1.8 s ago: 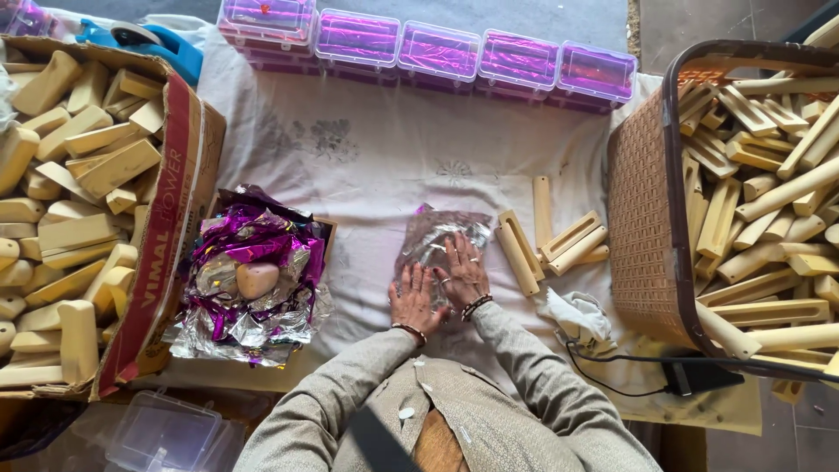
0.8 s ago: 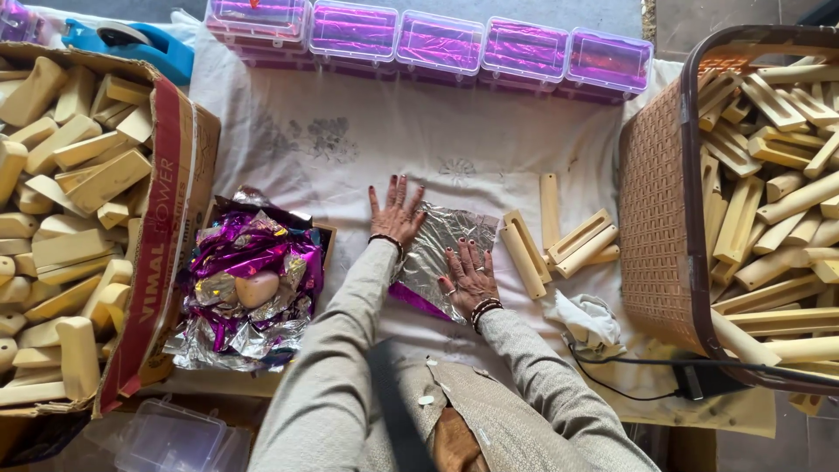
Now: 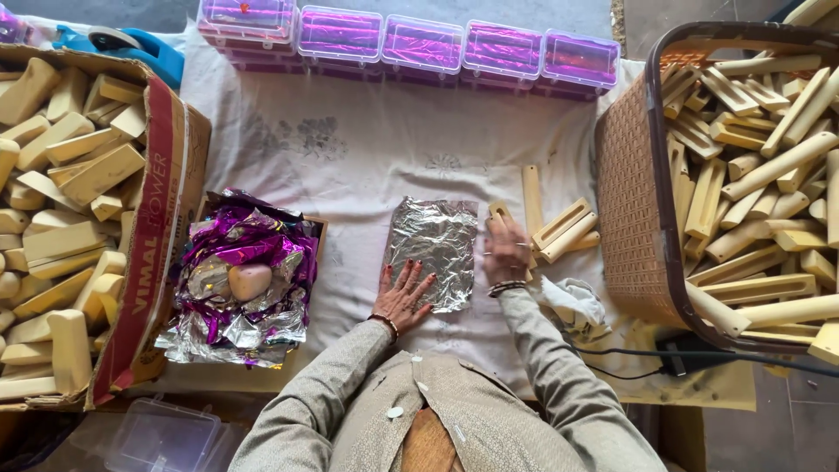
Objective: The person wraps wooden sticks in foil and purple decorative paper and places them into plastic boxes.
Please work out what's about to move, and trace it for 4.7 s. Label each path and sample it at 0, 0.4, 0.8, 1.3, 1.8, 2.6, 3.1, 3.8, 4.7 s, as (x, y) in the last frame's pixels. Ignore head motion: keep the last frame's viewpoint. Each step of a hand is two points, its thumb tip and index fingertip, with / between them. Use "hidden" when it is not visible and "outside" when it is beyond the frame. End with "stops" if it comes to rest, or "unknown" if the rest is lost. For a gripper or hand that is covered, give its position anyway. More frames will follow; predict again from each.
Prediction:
purple and silver foil sheet: (433, 252) (431, 248) (430, 249) (433, 244) (438, 231) stops
pair of grooved wooden sticks: (506, 236) (496, 237) (511, 225) (466, 229) (434, 252) (433, 278) (432, 272) hidden hidden
left hand: (432, 304)/(434, 273) (431, 304)/(432, 272) (431, 306)/(432, 275) (437, 297)/(437, 265) (430, 285)/(414, 251) (423, 287)/(421, 261) (419, 280)/(419, 255) (429, 280)/(428, 259) (419, 271)/(420, 246)
right hand: (483, 244)/(485, 220) (488, 248)/(506, 221) (498, 228)/(514, 213) (468, 241)/(480, 223) (453, 267)/(448, 245) (443, 275)/(439, 258) (447, 287)/(442, 266) (448, 271)/(445, 260) (452, 275)/(440, 257)

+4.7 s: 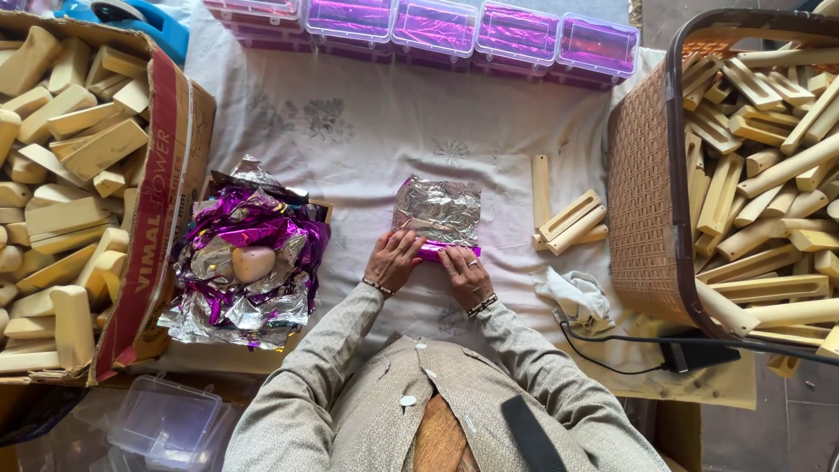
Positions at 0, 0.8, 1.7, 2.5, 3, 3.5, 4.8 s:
purple and silver foil sheet: (438, 220) (435, 215) (435, 228) (435, 227) (432, 235) (433, 235) (438, 250)
left hand: (421, 260)/(422, 235) (415, 246)/(414, 226) (415, 257)/(413, 237) (415, 245)/(414, 222) (417, 253)/(414, 225) (415, 243)/(416, 222) (425, 256)/(420, 217)
right hand: (454, 266)/(442, 247) (455, 244)/(447, 236) (448, 254)/(451, 240) (444, 249)/(446, 230) (450, 244)/(451, 234) (451, 247)/(453, 224) (467, 257)/(455, 253)

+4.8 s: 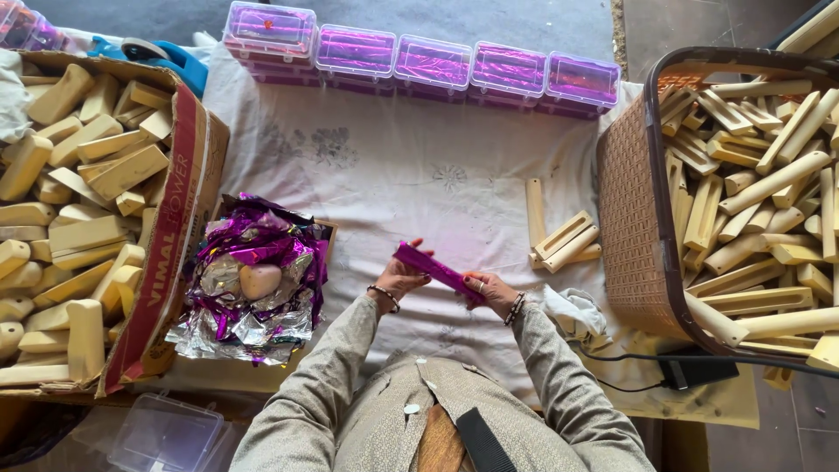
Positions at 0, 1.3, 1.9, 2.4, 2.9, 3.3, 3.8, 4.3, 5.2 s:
purple and silver foil sheet: (438, 271) (572, 171) (577, 163) (581, 176) stops
rounded wooden stick: (572, 248) hidden hidden hidden (445, 257) (448, 282) (427, 261) (450, 274) (437, 290)
grooved wooden stick: (562, 235) hidden hidden hidden (496, 253) (483, 265) (480, 275) (453, 277) (437, 284)
rounded wooden stick: (535, 214) (535, 214) (535, 214) (535, 214) (535, 244) stops
left hand: (425, 277)/(421, 240) (398, 262)/(400, 259) (395, 262)/(399, 258) (394, 260)/(396, 252) (392, 261)/(395, 252) (430, 290)/(424, 267) (422, 284)/(421, 288) (440, 294)/(436, 275) (424, 297)/(428, 276)
right hand: (466, 278)/(455, 275) (566, 195)/(581, 188) (572, 188)/(587, 184) (558, 205)/(571, 193) (469, 280)/(471, 262) (485, 293)/(483, 269) (490, 287)/(489, 267) (446, 298)/(459, 280) (462, 296)/(450, 275)

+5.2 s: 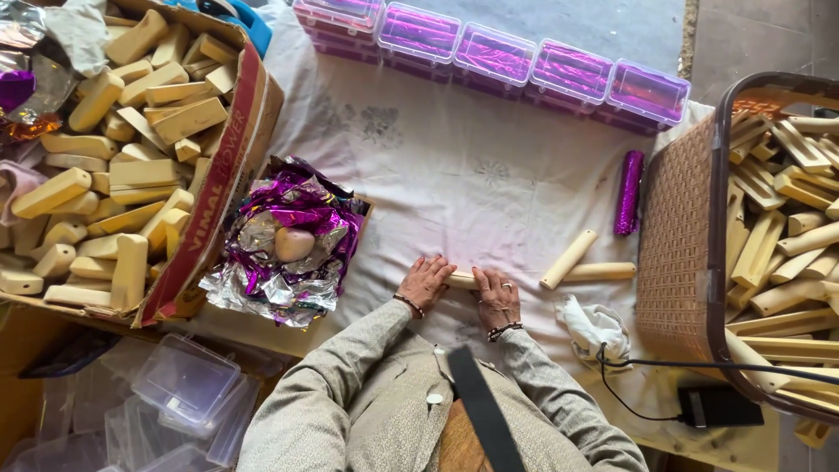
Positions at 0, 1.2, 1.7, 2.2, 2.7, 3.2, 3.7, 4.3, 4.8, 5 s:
purple and silver foil sheet: hidden hidden (310, 206) (308, 206) (319, 225) (423, 220) (484, 210) (474, 260) (472, 245) (443, 214)
rounded wooden stick: (460, 279) (445, 277) (442, 272) (455, 275) stops
grooved wooden stick: (461, 274) (445, 268) (439, 262) (456, 264) stops
smooth pinkish stone: (294, 244) (294, 244) (292, 236) (310, 233) (300, 242) (299, 231) (285, 239) stops
left hand: (446, 285)/(453, 265) (424, 267)/(431, 250) (298, 228)/(294, 214) (314, 246)/(300, 215) (304, 235)/(291, 219) (308, 242)/(292, 219) (336, 213)/(323, 197) (444, 262)/(434, 197) (432, 259)/(434, 250) (413, 207)/(407, 205)
right hand: (484, 290)/(476, 266) (469, 287)/(464, 263) (439, 253)/(447, 243) (331, 231)/(326, 205) (365, 234)/(365, 233) (489, 221)/(487, 221) (518, 256)/(518, 256) (515, 273)/(513, 270) (534, 249)/(524, 246) (480, 264)/(494, 245)

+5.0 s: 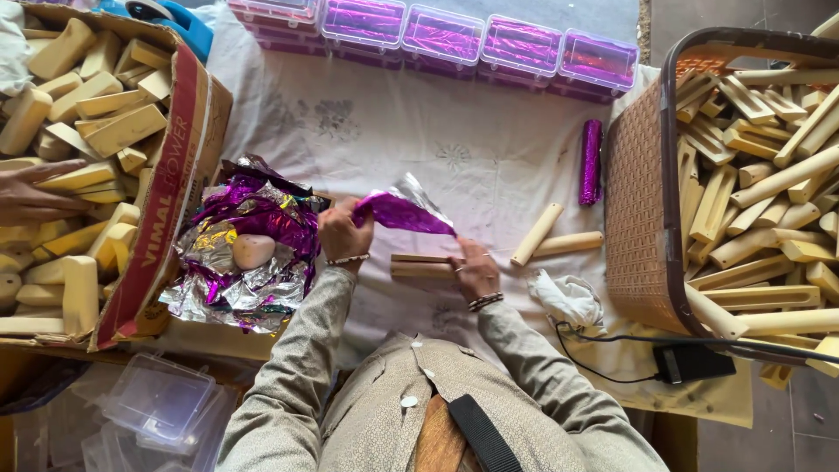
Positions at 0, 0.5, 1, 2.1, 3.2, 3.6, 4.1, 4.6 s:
purple and silver foil sheet: (404, 210) (403, 213) (464, 251) (457, 227) (460, 223) (460, 223) (465, 226) (465, 228)
rounded wooden stick: (426, 271) (442, 266) (529, 225) (429, 257) (443, 283) (448, 283) (452, 278) (450, 274)
grooved wooden stick: (426, 260) (444, 258) (533, 223) (431, 252) (446, 263) (450, 266) stops
left hand: (372, 206)/(366, 204) (380, 208)/(371, 208) (470, 312)/(474, 293) (426, 269)/(420, 263) (434, 274)/(425, 253) (433, 297)/(433, 272) (433, 273)/(433, 261) (432, 282)/(433, 257)
right hand: (449, 256)/(461, 236) (459, 278)/(462, 258) (522, 245)/(542, 231) (452, 271)/(445, 246) (459, 274)/(466, 251) (467, 273)/(465, 261) (477, 269)/(477, 260) (460, 289)/(466, 261)

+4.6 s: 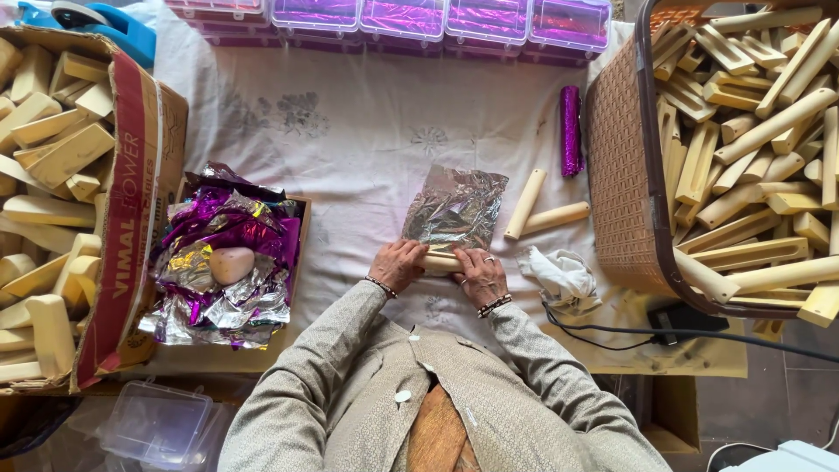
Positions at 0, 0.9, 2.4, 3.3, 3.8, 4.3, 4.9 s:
left hand: (425, 272)/(424, 247) (421, 272)/(418, 229) (441, 239)/(434, 236) (430, 253)/(433, 236) (426, 251)/(430, 235) (428, 234)/(433, 220) (421, 253)/(422, 229)
right hand: (454, 277)/(458, 248) (457, 263)/(457, 239) (474, 254)/(465, 237) (462, 251)/(462, 234) (460, 248)/(458, 232) (455, 241)/(463, 227) (456, 253)/(460, 236)

